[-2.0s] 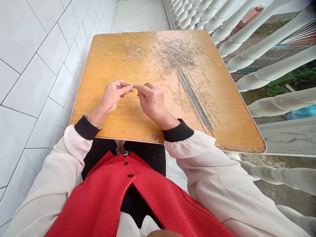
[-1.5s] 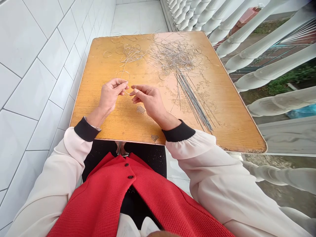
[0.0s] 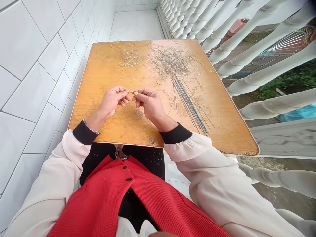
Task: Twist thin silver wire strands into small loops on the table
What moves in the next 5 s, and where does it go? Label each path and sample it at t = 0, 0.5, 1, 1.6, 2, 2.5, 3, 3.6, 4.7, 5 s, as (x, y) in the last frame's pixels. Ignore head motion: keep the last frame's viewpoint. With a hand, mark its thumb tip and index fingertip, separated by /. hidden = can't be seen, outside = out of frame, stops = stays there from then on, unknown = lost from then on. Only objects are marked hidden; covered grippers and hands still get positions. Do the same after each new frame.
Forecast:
left hand: (130, 90)/(128, 94) (127, 94)/(125, 98) (133, 91)/(130, 95) (131, 88)/(132, 97) (133, 91)/(133, 100) (131, 98)/(130, 106) (134, 98)/(133, 105) (131, 94)/(131, 99) (135, 98)/(135, 96) (134, 106)/(135, 91)
right hand: (130, 92)/(134, 97) (131, 101)/(129, 99) (129, 98)/(131, 101) (133, 88)/(135, 93) (135, 90)/(134, 90) (140, 93)/(133, 89) (141, 88)/(134, 88) (129, 90)/(130, 95) (133, 89)/(136, 95) (135, 89)/(138, 93)

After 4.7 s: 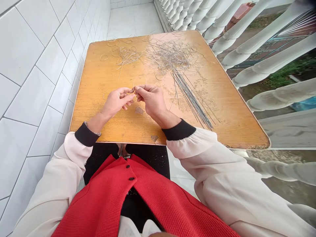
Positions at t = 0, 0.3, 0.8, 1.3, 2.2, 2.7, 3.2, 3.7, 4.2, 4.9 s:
thin silver wire twisted into loops: (134, 90) (136, 89) (133, 89) (132, 90) (138, 84) (137, 87) (130, 91) (126, 91) stops
left hand: (134, 96)/(134, 94) (134, 104)/(134, 89) (128, 101)/(131, 91) (128, 100)/(130, 91) (133, 98)/(134, 90) (132, 101)/(134, 92) (129, 89)/(126, 94) (129, 89)/(126, 94) (128, 92)/(126, 93) (129, 90)/(127, 89)
right hand: (131, 87)/(135, 93) (134, 87)/(137, 92) (131, 88)/(133, 91) (129, 92)/(132, 91) (134, 89)/(139, 89) (134, 90)/(140, 93) (128, 104)/(130, 99) (125, 97)/(129, 99) stops

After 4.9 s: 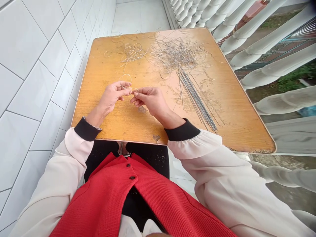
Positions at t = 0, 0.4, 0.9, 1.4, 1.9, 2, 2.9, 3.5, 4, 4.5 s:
thin silver wire twisted into loops: (130, 89) (132, 94) (136, 94) (136, 92) (135, 91) (136, 91) (134, 92) (131, 90) stops
left hand: (133, 87)/(130, 86) (133, 98)/(134, 89) (132, 100)/(133, 89) (132, 99)/(133, 92) (131, 95)/(130, 99) (132, 93)/(131, 98) (133, 91)/(131, 92) (131, 88)/(127, 90) (128, 92)/(126, 89) (130, 93)/(128, 89)
right hand: (130, 94)/(131, 96) (129, 93)/(132, 97) (129, 92)/(135, 96) (129, 93)/(135, 97) (131, 91)/(138, 96) (132, 89)/(138, 94) (130, 95)/(134, 95) (129, 91)/(133, 98) (126, 94)/(130, 97) (131, 92)/(131, 100)

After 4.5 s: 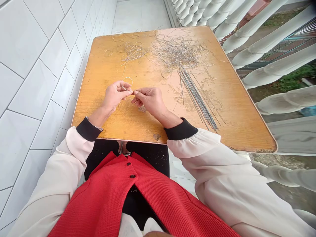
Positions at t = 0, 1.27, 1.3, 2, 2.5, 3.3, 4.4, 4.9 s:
thin silver wire twisted into loops: (131, 90) (128, 89) (128, 89) (128, 91) (128, 93) (128, 92) (133, 95) (131, 96)
left hand: (130, 92)/(128, 88) (127, 92)/(127, 86) (127, 92)/(127, 86) (127, 91)/(127, 84) (128, 90)/(127, 82) (128, 93)/(129, 85) (133, 93)/(134, 86) (118, 87)/(119, 81)
right hand: (131, 91)/(131, 99) (133, 93)/(129, 93) (133, 93)/(129, 93) (131, 92)/(131, 96) (125, 96)/(127, 94) (124, 99)/(127, 101) (131, 90)/(136, 96) (133, 90)/(136, 93)

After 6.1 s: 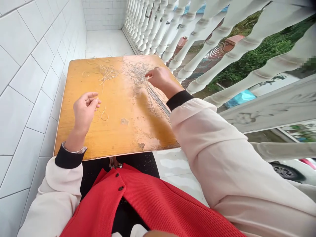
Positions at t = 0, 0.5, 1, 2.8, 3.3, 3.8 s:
thin silver wire strand: hidden hidden (145, 37) (139, 31) (135, 33) hidden
left hand: (96, 100)/(97, 96) (97, 102)/(98, 98) (96, 102)/(97, 98) (106, 108)/(108, 106) (107, 108)/(109, 106) (105, 107)/(107, 104)

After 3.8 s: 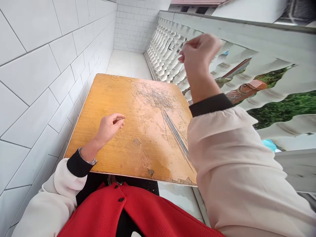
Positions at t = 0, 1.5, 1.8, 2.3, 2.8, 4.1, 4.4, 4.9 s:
thin silver wire strand: hidden (130, 113) (130, 122) stops
left hand: (122, 121)/(124, 119) (126, 116)/(126, 119) (125, 112)/(125, 115) (123, 116)/(124, 121) (125, 124)/(125, 126) (128, 125)/(127, 128) (128, 125)/(127, 127) (127, 126)/(128, 125)

